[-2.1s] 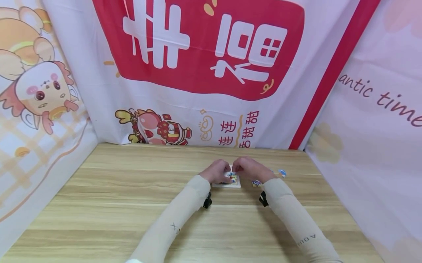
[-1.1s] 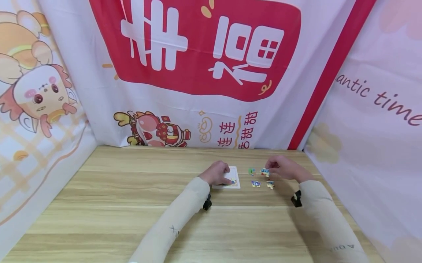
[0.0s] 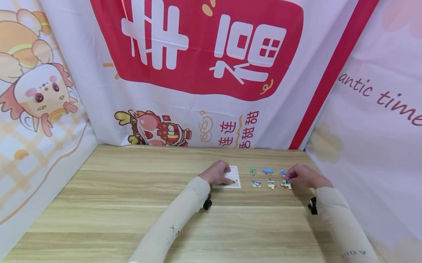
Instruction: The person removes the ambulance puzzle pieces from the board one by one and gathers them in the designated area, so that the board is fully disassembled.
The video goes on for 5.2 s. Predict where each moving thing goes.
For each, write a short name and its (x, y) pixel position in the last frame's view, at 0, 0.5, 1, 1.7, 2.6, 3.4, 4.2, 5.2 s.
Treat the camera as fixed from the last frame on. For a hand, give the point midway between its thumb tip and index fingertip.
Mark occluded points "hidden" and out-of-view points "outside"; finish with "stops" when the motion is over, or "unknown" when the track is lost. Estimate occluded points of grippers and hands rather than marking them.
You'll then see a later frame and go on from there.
dark blue and yellow corner puzzle piece: hidden hidden hidden (219, 181) (220, 181) (219, 180) (224, 180) (263, 196)
left hand: (228, 177) (228, 177) (227, 176) (214, 177) stops
right hand: (285, 181) (284, 180) (258, 178) (224, 178) (218, 179) (216, 179) (220, 176) (259, 189)

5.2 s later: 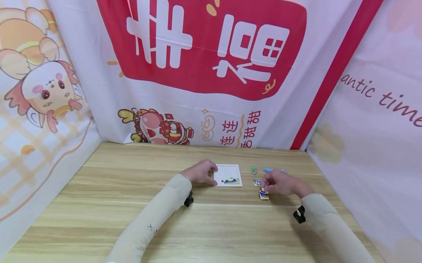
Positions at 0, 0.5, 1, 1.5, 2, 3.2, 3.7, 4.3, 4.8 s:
blue and yellow edge puzzle piece: (227, 181) (227, 181) (227, 181) (227, 181) (227, 181) (227, 181) (227, 181) (227, 181) (240, 178)
right hand: (260, 188) (258, 190) (255, 187) (236, 181) (229, 181) (230, 181) (229, 180) (229, 178) (244, 176)

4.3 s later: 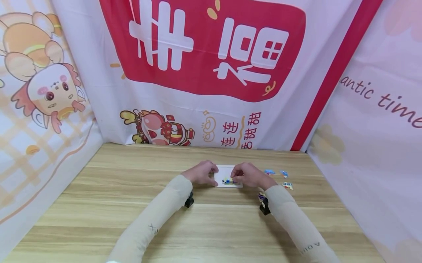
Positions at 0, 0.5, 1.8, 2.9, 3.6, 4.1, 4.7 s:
blue and yellow edge puzzle piece: (228, 182) (241, 179) (276, 197) hidden hidden hidden (277, 197)
white, yellow and blue corner puzzle piece: (235, 181) (235, 181) (235, 181) (235, 180) (236, 180) (241, 178) (283, 179)
right hand: (229, 179) (244, 177) (273, 191) (234, 179) (233, 179) (242, 175) (281, 178)

